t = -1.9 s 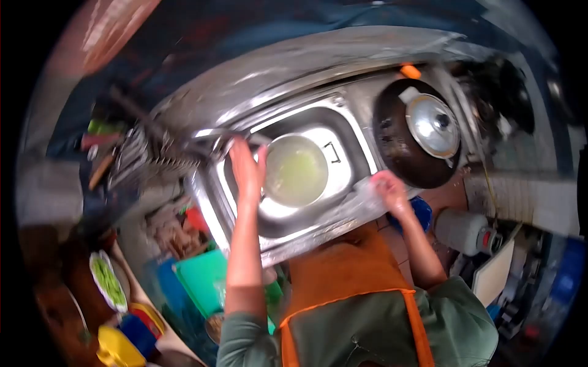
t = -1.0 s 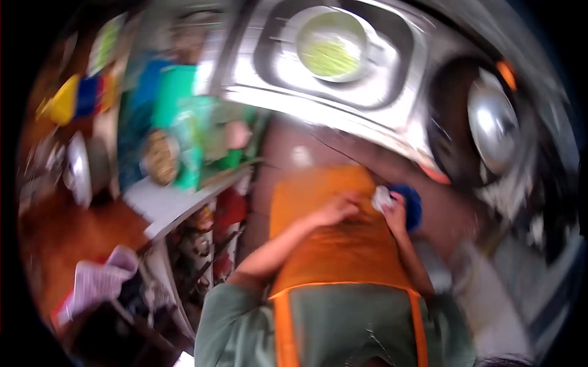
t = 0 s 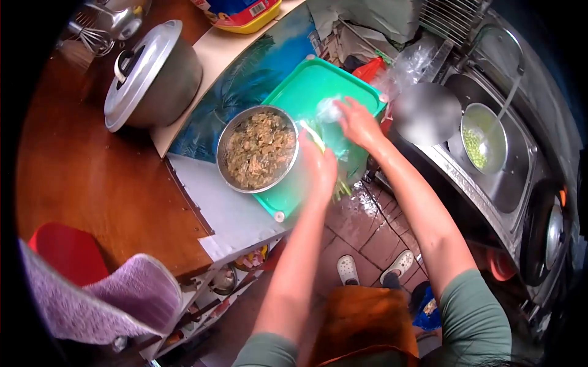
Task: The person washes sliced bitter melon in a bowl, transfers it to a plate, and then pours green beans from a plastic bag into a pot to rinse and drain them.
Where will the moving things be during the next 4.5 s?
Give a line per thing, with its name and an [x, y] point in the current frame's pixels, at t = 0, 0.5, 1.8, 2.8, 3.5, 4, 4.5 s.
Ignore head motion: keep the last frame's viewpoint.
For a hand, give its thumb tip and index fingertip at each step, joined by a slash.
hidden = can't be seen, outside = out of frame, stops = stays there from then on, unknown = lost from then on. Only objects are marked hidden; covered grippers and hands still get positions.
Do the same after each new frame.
empty clear plastic bag: [329, 110] [406, 190] [435, 302] stops
thin transparent produce bag: [338, 145] [369, 177] [425, 320] hidden [419, 324] stops
bunch of green onions: [326, 158] [326, 161] [293, 189] [285, 199] stops
left hand: [323, 151]/[303, 129] [331, 166]/[332, 139] [297, 196]/[295, 184] [315, 344]/[313, 334] [312, 338]/[310, 330] [317, 340]/[315, 332] [291, 338]/[291, 335]
right hand: [343, 119]/[340, 106] [401, 206]/[406, 195] [445, 308]/[449, 303] [395, 298]/[397, 294] [398, 309]/[399, 310] [402, 308]/[403, 309] [432, 283]/[431, 283]

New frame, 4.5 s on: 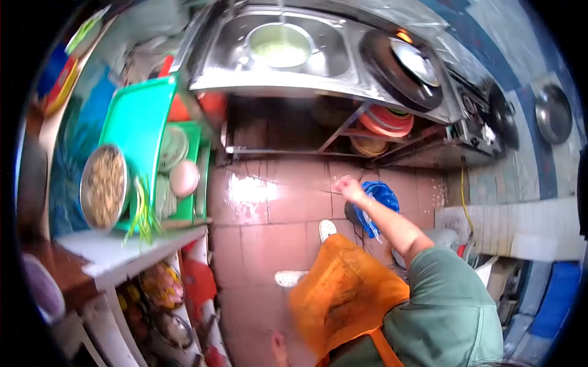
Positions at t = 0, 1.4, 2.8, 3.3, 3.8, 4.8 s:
green plastic colander: hidden [407, 103] [367, 40] stops
translucent plastic bowl: hidden [395, 174] [384, 189] [384, 189] [383, 188] [443, 167]
left hand: [280, 336]/[279, 333] [434, 93]/[433, 87] outside [401, 118]/[409, 108] [396, 115]/[411, 105] [370, 130]/[361, 126]
right hand: [338, 186]/[338, 187] [390, 150]/[386, 150] [363, 198]/[360, 204] [403, 195]/[402, 198] [383, 197]/[383, 198] [448, 186]/[440, 183]

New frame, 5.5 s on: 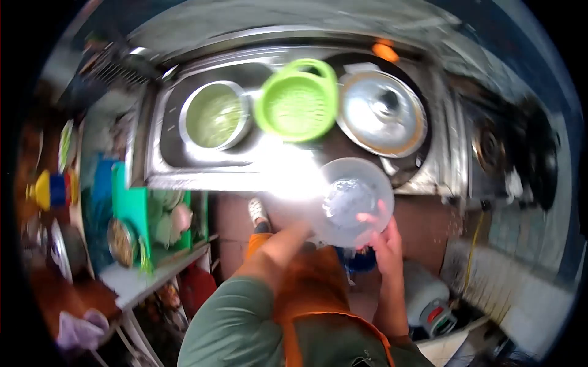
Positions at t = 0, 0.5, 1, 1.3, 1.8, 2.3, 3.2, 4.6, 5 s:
translucent plastic bowl: [350, 202] [334, 159] stops
clear plastic bag of dried shrimp: hidden [143, 363] [143, 363] [143, 363] [143, 362] [145, 348] [131, 344] [135, 362] [140, 362]
left hand: [335, 201]/[337, 196] [194, 236]/[208, 239] [183, 289]/[182, 287] [191, 358]/[191, 357] outside outside outside outside outside
right hand: [374, 232]/[383, 204] [314, 229]/[314, 226] [177, 223]/[180, 219] [156, 295]/[156, 291] outside outside/[129, 364] [114, 360]/[114, 356] outside outside

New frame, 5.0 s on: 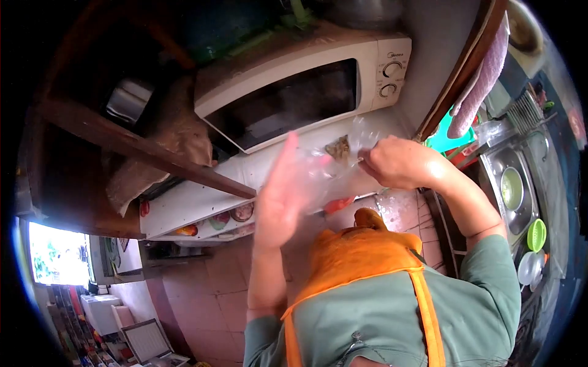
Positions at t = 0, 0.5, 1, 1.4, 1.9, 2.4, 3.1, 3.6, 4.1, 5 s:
clear plastic bag of dried shrimp: [331, 162] [343, 150] [354, 161] [352, 156] [369, 146] [467, 213] [495, 252] [484, 244] [447, 277] [292, 308]
left hand: [303, 190]/[287, 135] [315, 203]/[288, 148] [330, 187]/[324, 138] [330, 176]/[321, 126] [361, 175]/[350, 103] [492, 230]/[498, 177] [512, 253]/[518, 228] [496, 248]/[500, 224] [454, 300]/[449, 267] [291, 349]/[301, 336]
right hand: [368, 170]/[372, 161] [347, 179]/[350, 175] [335, 157]/[335, 146] [337, 156]/[335, 146] [355, 167]/[360, 164] [515, 222]/[506, 226] [545, 267]/[543, 265] [509, 252]/[513, 242] [455, 273]/[453, 257] [298, 288]/[291, 281]

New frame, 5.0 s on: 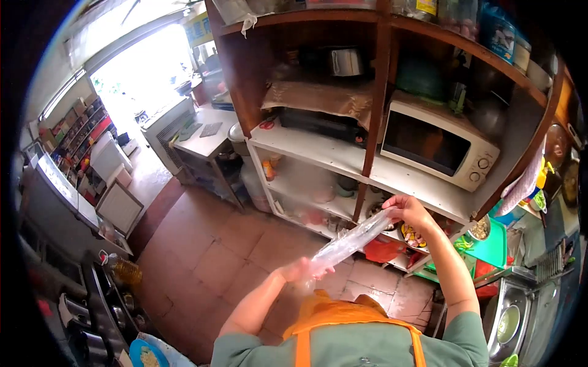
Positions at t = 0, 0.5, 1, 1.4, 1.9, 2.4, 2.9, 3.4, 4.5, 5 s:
translucent plastic bowl: outside outside outside outside outside outside outside outside [514, 347] [525, 317]
clear plastic bag of dried shrimp: [347, 246] [320, 218] [351, 228] [342, 212] [347, 220] [398, 151] [437, 86] [427, 86] hidden hidden
left hand: [325, 270]/[333, 273] [294, 199]/[295, 194] [357, 224]/[358, 218] [342, 206]/[346, 202] [338, 221]/[332, 205] [331, 209]/[331, 199] [323, 242]/[325, 239] [339, 275]/[339, 273] [528, 304]/[534, 298] [537, 299]/[540, 299]
right hand: [389, 214]/[386, 209] [358, 240]/[352, 229] [371, 221]/[368, 215] [348, 232]/[353, 217] [352, 208]/[351, 203] [349, 210]/[354, 205] [440, 69]/[440, 74] [458, 135]/[455, 138] [512, 354]/[510, 358] [523, 323]/[522, 329]

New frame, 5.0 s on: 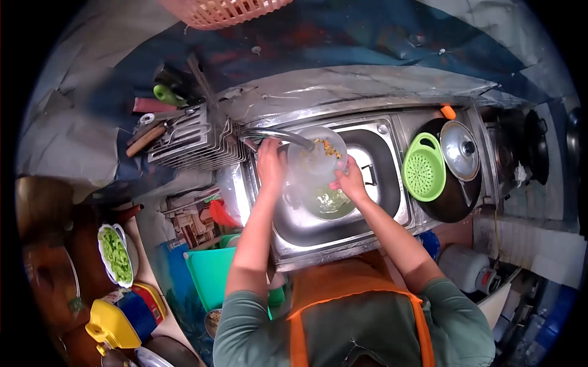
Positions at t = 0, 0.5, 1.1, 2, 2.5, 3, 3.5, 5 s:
translucent plastic bowl: [317, 156] [324, 166] [353, 168] [482, 185] stops
left hand: [281, 153]/[279, 140] [312, 119]/[320, 128] [256, 141]/[266, 134] [296, 191]/[290, 184] [319, 185]/[318, 175] [317, 188]/[322, 188] [318, 177]/[317, 174] [327, 202]/[325, 202]
right hand: [338, 172]/[343, 156] [343, 180]/[347, 166] [383, 185]/[379, 173] [492, 198]/[491, 200] [326, 177]/[323, 166] [325, 185]/[324, 186] [326, 172]/[324, 167] [329, 197]/[329, 199]

